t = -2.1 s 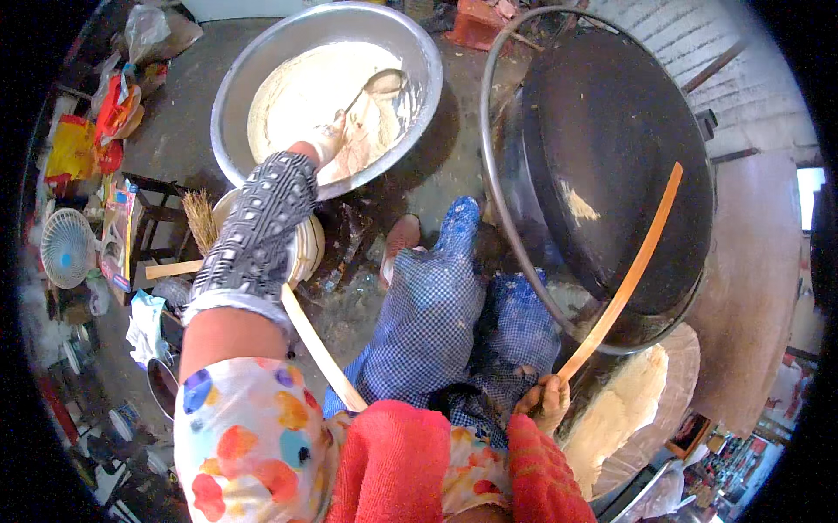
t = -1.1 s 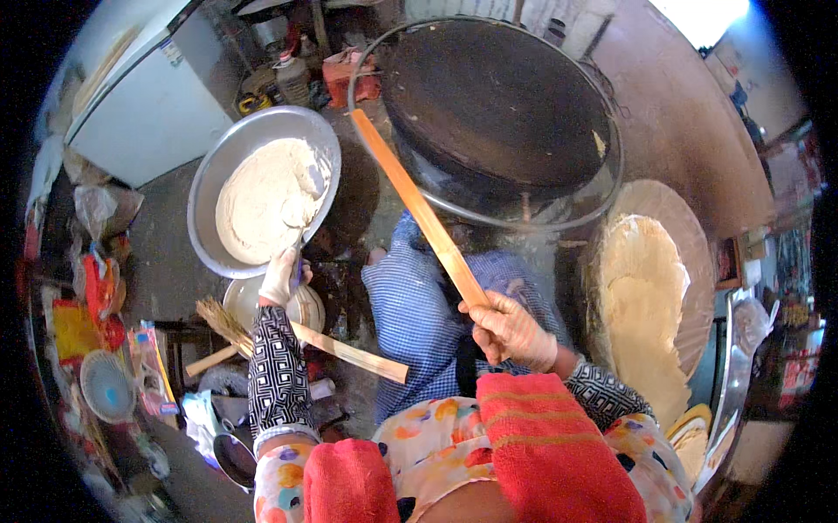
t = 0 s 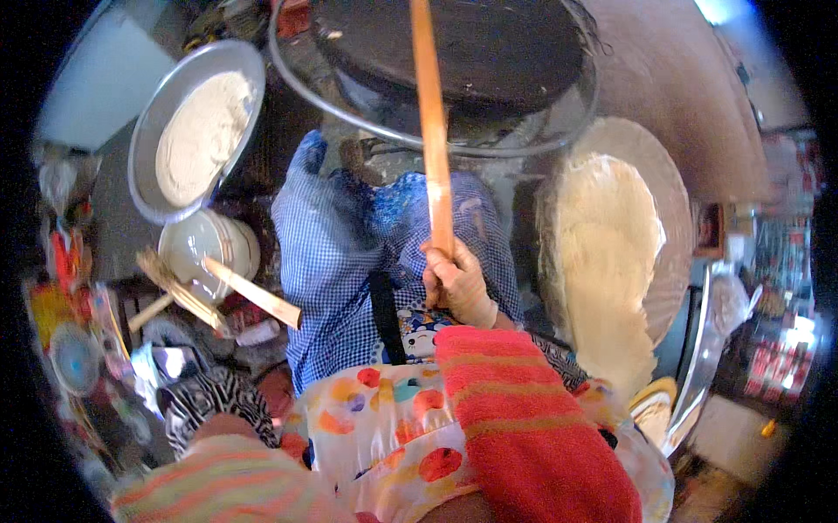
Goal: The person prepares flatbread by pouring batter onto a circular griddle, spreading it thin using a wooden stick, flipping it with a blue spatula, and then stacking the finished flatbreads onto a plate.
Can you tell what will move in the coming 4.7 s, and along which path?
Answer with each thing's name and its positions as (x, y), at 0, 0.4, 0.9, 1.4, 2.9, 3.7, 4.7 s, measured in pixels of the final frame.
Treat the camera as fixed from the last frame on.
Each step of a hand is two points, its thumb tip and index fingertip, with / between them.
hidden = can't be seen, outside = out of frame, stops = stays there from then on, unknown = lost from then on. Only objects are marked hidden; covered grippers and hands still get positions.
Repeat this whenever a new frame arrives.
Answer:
long wooden spreading stick: (432, 131) (348, 106) (592, 179) (521, 131) (506, 48) (539, 58) (420, 80)
metal ladle with blue handle: hidden hidden hidden (201, 167) (188, 69) (411, 74) (222, 173)
round black rotating griddle with metal ring: (445, 39) (445, 39) (403, 37) (441, 31) stops
left hand: (406, 487)/(443, 462) (454, 387)/(476, 355) (353, 163)/(349, 145) (215, 168)/(214, 174) (160, 119)/(182, 98) (339, 117)/(361, 94) (229, 204)/(224, 185)
right hand: (431, 255)/(425, 249) (397, 217)/(398, 220) (522, 272)/(521, 271) (492, 258)/(494, 256) (473, 128)/(475, 133) (505, 127)/(516, 132) (481, 162)/(493, 162)

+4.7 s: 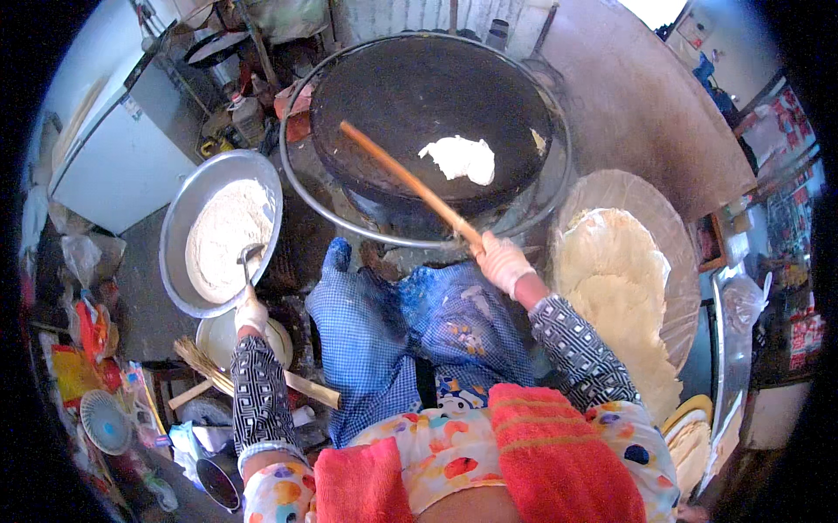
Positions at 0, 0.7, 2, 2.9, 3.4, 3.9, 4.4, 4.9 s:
long wooden spreading stick: (411, 183) (468, 152) (477, 161) (497, 149) (498, 152) (487, 147) (478, 154) (456, 161)
left hand: (256, 304)/(249, 287) (432, 258)/(431, 231) (392, 258)/(381, 228) (376, 246)/(364, 221) (423, 264)/(409, 231) (395, 270)/(380, 235) (354, 249)/(343, 225) (406, 268)/(388, 239)
right hand: (475, 247)/(486, 245) (507, 210)/(518, 213) (513, 221)/(518, 224) (531, 208)/(538, 211) (536, 210)/(545, 213) (525, 205)/(533, 209) (525, 213)/(533, 214) (513, 223)/(521, 222)

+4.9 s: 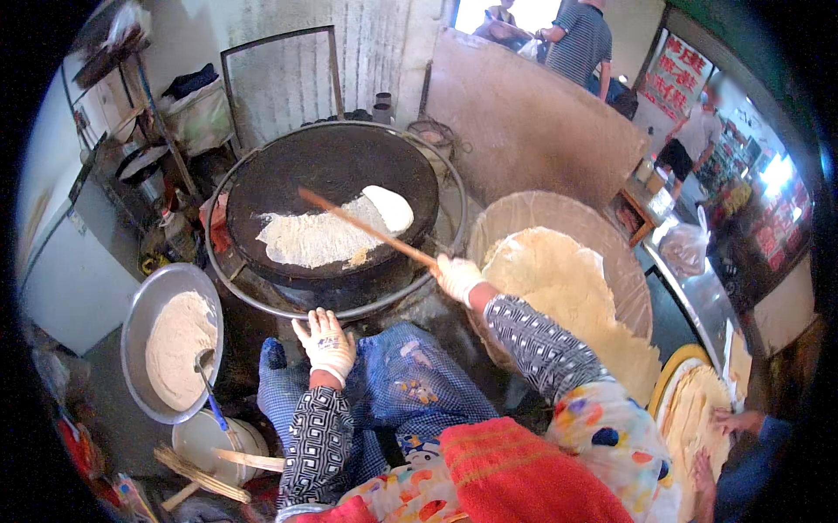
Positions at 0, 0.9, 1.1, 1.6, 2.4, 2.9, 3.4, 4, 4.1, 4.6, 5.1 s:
long wooden spreading stick: (371, 230) (403, 209) (376, 225) (400, 201) (409, 200) (420, 219) (391, 210) (402, 204) (375, 214) (399, 207) (408, 201)
round black rotating griddle with metal ring: (333, 200) (329, 201) (319, 219) (325, 221) (322, 223) (339, 242) (334, 198) (332, 202) (325, 205) (316, 212) (328, 216)
left hand: (348, 335)/(326, 313) (344, 322)/(327, 301) (346, 327)/(329, 304) (319, 321)/(309, 301) (360, 323)/(349, 303) (323, 330)/(310, 305) (357, 334)/(339, 307) (328, 330)/(309, 306) (321, 330)/(302, 309) (293, 316)/(284, 304) (339, 323)/(330, 304)
right hand: (435, 270)/(444, 268) (454, 253)/(466, 252) (442, 255)/(453, 256) (451, 247)/(463, 243) (454, 240)/(464, 236) (447, 244)/(458, 245) (442, 251)/(452, 252) (451, 246)/(462, 247) (439, 258)/(450, 255) (449, 249)/(460, 247) (456, 246)/(468, 244)

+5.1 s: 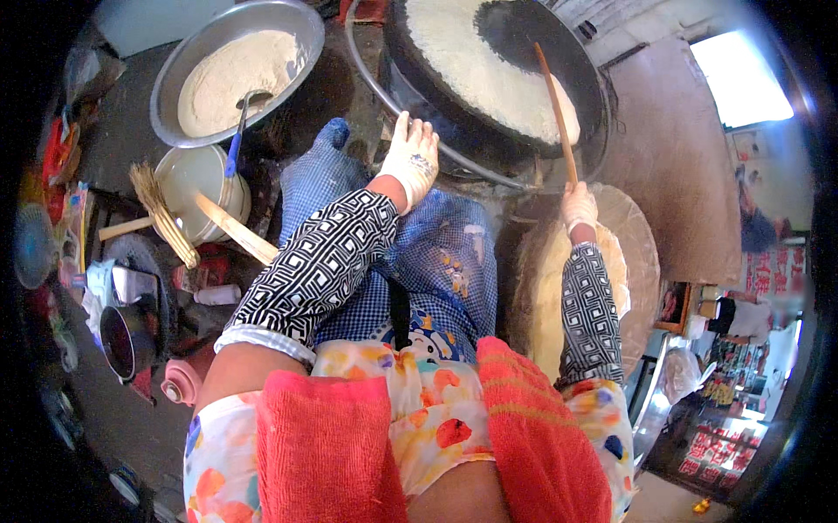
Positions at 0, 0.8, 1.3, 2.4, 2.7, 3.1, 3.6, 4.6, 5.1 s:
long wooden spreading stick: (559, 115) (528, 111) (538, 102) (535, 108) (524, 112) (566, 120) (551, 118) (562, 113) (555, 120)
round black rotating griddle with metal ring: (500, 63) (497, 56) (497, 55) (493, 54) (496, 60) (502, 62) (500, 59) (520, 59) (509, 55)
left hand: (425, 157)/(429, 135) (385, 116)/(386, 96) (416, 155)/(419, 127) (431, 169)/(438, 142) (416, 155)/(422, 132) (408, 147)/(410, 117) (431, 152)/(432, 124) (385, 144)/(386, 110) (437, 180)/(437, 145)

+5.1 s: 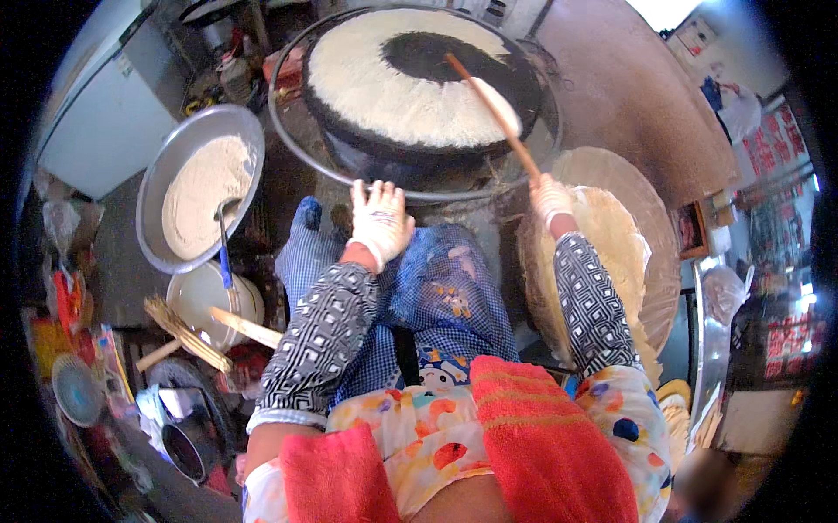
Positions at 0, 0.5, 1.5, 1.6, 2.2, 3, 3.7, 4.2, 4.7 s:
long wooden spreading stick: (496, 115) (485, 113) (490, 103) (481, 103) (471, 113) (476, 110) (469, 117) (464, 114) (463, 181)
round black rotating griddle with metal ring: (422, 78) (411, 83) (402, 92) (402, 92) (433, 77) (438, 81) (438, 79) (439, 79) (415, 83)
left hand: (408, 221)/(396, 189) (379, 210)/(372, 179) (426, 216)/(422, 190) (422, 215)/(418, 188) (380, 211)/(372, 179) (381, 214)/(373, 186) (397, 199)/(390, 182) (369, 194)/(362, 175) (383, 208)/(378, 182)
right hand: (532, 179)/(541, 184) (528, 176)/(538, 179) (529, 165)/(540, 168) (526, 170)/(537, 172) (523, 170)/(531, 174) (516, 174)/(522, 176) (513, 179)/(520, 181) (506, 178)/(514, 181) (526, 257)/(535, 257)

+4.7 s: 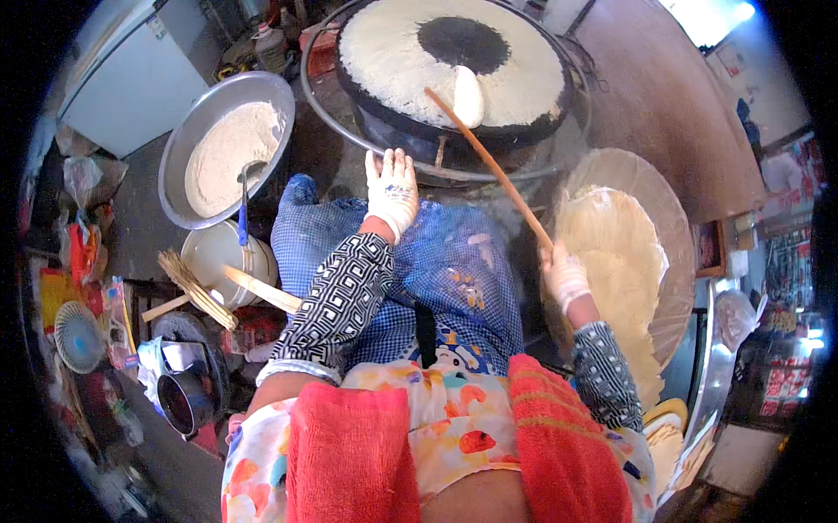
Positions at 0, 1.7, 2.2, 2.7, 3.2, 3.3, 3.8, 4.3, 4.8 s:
long wooden spreading stick: (492, 166) (487, 87) (511, 83) (520, 81) (515, 84) (518, 79) (527, 87) (525, 89) (520, 96)
left hand: (409, 183)/(407, 157) (393, 176)/(392, 152) (356, 148)/(353, 126) (409, 171)/(405, 151) (378, 171)/(374, 149) (367, 158)/(362, 142) (336, 123)/(333, 105) (380, 172)/(382, 152) (324, 124)/(324, 108)
right hand: (547, 250)/(556, 251) (539, 150)/(551, 156) (547, 151)/(558, 156) (548, 144)/(559, 149) (553, 148)/(563, 153) (555, 145)/(564, 150) (567, 154)/(576, 158) stops

